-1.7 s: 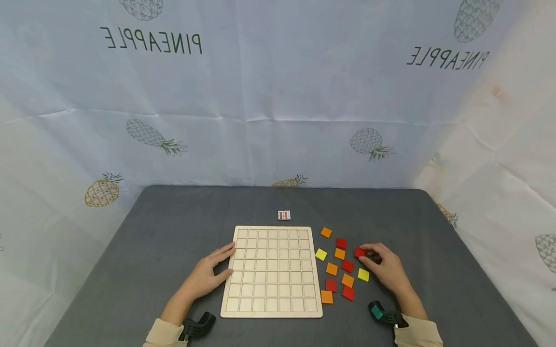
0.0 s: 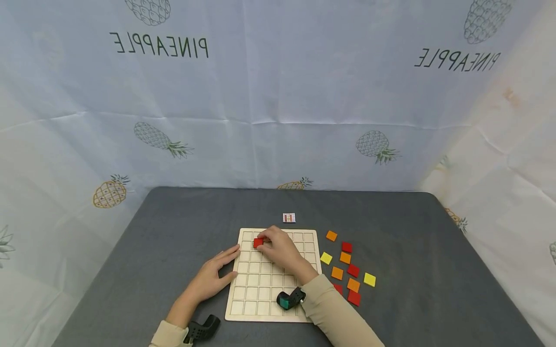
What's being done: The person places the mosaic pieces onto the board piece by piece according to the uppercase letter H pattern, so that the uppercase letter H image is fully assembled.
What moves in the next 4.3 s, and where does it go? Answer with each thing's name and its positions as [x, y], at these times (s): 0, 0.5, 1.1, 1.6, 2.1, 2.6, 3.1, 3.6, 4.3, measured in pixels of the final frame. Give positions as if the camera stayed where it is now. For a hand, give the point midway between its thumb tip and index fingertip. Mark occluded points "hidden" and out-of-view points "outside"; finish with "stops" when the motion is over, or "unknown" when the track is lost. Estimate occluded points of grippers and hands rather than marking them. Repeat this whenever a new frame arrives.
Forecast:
red square mosaic tile: [347, 247] [347, 247] [347, 247] [347, 247] [347, 247] [347, 247] [347, 247] [348, 245] [332, 242]
right hand: [255, 245] [254, 247] [262, 243] [306, 241] [346, 243] [349, 248] [349, 248] [350, 247] [332, 246]

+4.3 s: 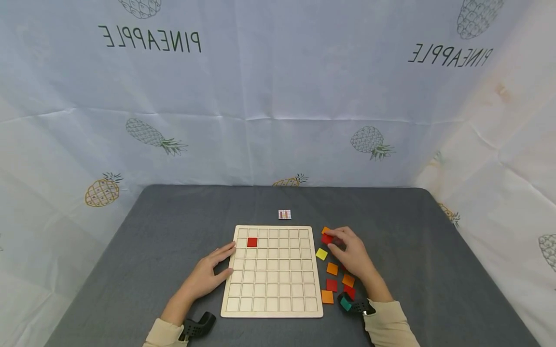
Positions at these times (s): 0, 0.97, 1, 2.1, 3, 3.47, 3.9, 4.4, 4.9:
red square mosaic tile: [328, 238] [258, 249] [257, 249] [250, 252] stops
red square mosaic tile: [348, 265] [348, 265] [348, 265] [348, 265] [348, 265] [348, 265] [349, 265] [346, 263] [306, 257]
right hand: [327, 242] [256, 250] [255, 250] [254, 250] [340, 261] [348, 268] [348, 268] [345, 266] [305, 260]

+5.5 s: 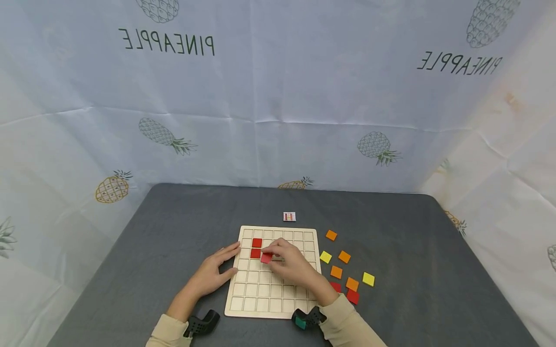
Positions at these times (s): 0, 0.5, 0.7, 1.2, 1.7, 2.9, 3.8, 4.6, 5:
red square mosaic tile: [266, 257] [255, 262] stops
red square mosaic tile: [336, 287] [336, 287] [336, 287] [336, 287] hidden [335, 288] [325, 284] [260, 277] [253, 276]
right hand: [263, 260] [253, 263] [251, 266] [253, 264] [283, 264] [335, 291] [322, 289] [254, 279] [248, 279]

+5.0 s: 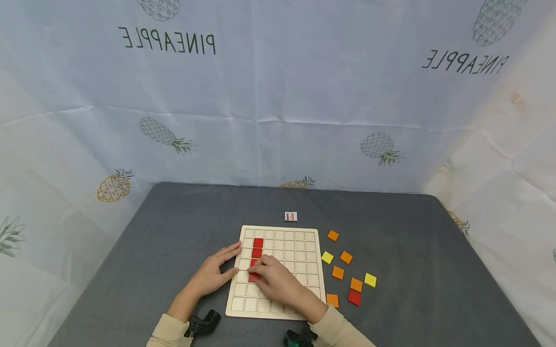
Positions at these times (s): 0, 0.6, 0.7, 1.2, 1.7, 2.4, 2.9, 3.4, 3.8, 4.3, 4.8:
red square mosaic tile: [354, 298] [354, 298] [354, 298] [354, 298] [354, 298] [354, 298] [353, 296] [319, 290] [277, 286] [253, 289] [252, 291]
right hand: [249, 279] [257, 273] [262, 271] [318, 281] [350, 298] [355, 305] [354, 303] [317, 296] [274, 293] [250, 293] [250, 295]

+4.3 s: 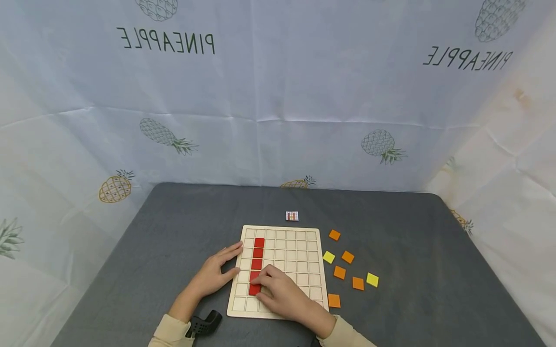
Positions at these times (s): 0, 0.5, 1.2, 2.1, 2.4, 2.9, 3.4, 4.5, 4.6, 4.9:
yellow square mosaic tile: [328, 256] [328, 256] [328, 256] [328, 256] [328, 257] [329, 257] [328, 256] [278, 262] [273, 262] [268, 263]
right hand: [252, 293] [251, 295] [266, 276] [329, 260] [330, 260] [330, 260] [330, 260] [278, 265] [272, 265] [267, 266]

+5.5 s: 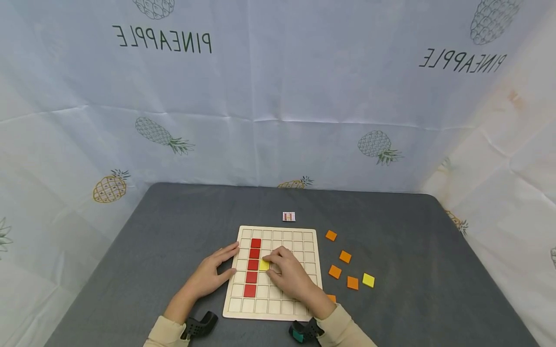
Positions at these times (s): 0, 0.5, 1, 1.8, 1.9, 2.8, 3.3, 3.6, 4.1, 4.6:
yellow square mosaic tile: [368, 280] [368, 280] [368, 280] [368, 280] [369, 279] [365, 276] [324, 268] [298, 264] [277, 265] [275, 266]
right hand: [263, 268] [268, 261] [294, 256] [365, 275] [366, 277] [365, 280] [322, 272] [296, 268] [274, 267] [272, 270]

